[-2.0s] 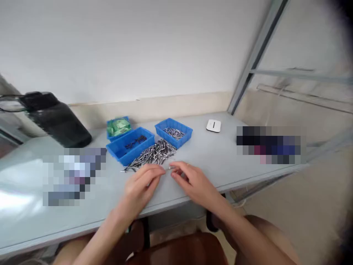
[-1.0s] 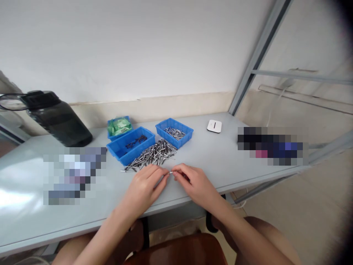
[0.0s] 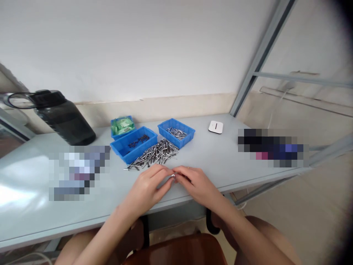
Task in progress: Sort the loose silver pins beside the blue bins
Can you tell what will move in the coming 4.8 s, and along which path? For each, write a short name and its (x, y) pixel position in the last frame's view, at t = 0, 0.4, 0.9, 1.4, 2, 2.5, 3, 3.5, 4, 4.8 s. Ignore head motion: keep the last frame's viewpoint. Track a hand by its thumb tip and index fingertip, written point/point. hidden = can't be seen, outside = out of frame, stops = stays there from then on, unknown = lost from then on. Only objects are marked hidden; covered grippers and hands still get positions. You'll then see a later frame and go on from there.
silver pin: (173, 176) (166, 173) (169, 174) stops
left hand: (170, 179)/(173, 178) (165, 175)/(166, 174) (168, 177)/(170, 176) (170, 176)/(171, 178) (165, 175)/(168, 174) (165, 175)/(168, 174) (168, 179)/(170, 179) (167, 179)/(169, 179) (167, 176)/(169, 175) (167, 177)/(169, 176)

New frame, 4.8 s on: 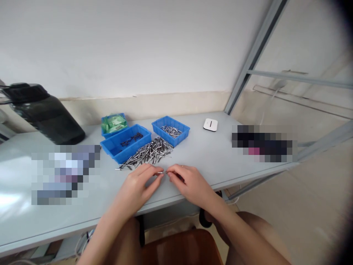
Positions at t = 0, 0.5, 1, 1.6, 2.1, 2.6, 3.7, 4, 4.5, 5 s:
right hand: (170, 174)/(166, 176) (171, 176)/(164, 176) (171, 172)/(164, 174) (170, 174)/(170, 181) (170, 176)/(168, 181) (170, 176)/(166, 177) (170, 177)/(164, 176) (171, 175)/(165, 168) (169, 180)/(163, 177) (170, 178)/(166, 172)

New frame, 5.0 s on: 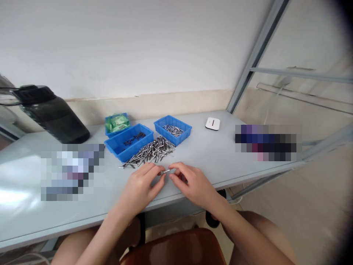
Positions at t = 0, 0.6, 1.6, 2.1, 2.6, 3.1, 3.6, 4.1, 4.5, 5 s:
silver pin: (166, 172) (171, 167) (172, 174) (191, 185) hidden hidden hidden hidden hidden hidden
right hand: (172, 176)/(168, 171) (177, 168)/(174, 171) (171, 178)/(169, 180) (196, 208)/(195, 195) (174, 151)/(171, 140) (172, 163)/(168, 163) (170, 163)/(167, 161) (171, 162)/(168, 160) stops

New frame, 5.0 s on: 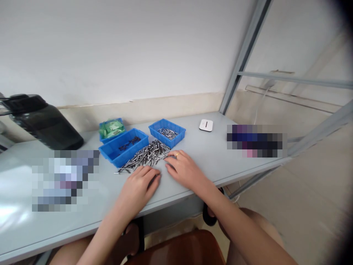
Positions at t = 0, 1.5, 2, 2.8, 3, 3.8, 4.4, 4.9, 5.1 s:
right hand: (167, 164)/(165, 163) (168, 162)/(165, 160) (164, 175)/(158, 177) (165, 169)/(161, 167) (165, 169)/(162, 169) (163, 173)/(159, 170) (165, 172)/(160, 172) (165, 173)/(161, 175) (164, 173)/(161, 175)

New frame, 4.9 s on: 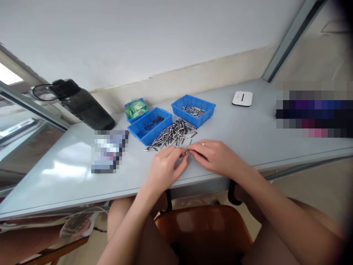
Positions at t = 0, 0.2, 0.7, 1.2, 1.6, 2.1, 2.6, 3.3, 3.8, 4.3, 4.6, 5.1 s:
left hand: (187, 157)/(188, 156) (187, 157)/(188, 157) (187, 157)/(188, 156) (182, 158)/(182, 151) (189, 159)/(188, 155) (188, 158)/(187, 158) (184, 157)/(187, 153) (183, 157)/(183, 157) (185, 156)/(186, 154) (187, 154)/(187, 157) (185, 153)/(187, 150) (184, 153)/(185, 154)

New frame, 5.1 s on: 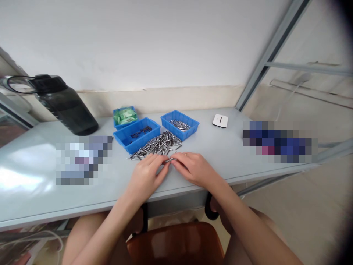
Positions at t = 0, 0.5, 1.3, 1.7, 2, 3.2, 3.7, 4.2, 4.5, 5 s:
right hand: (174, 163)/(171, 162) (175, 162)/(170, 162) (178, 163)/(173, 155) (175, 164)/(172, 165) (176, 163)/(172, 164) (177, 163)/(172, 164) (176, 164)/(173, 165) (176, 164)/(173, 165) (177, 163)/(173, 164) (175, 166)/(173, 168)

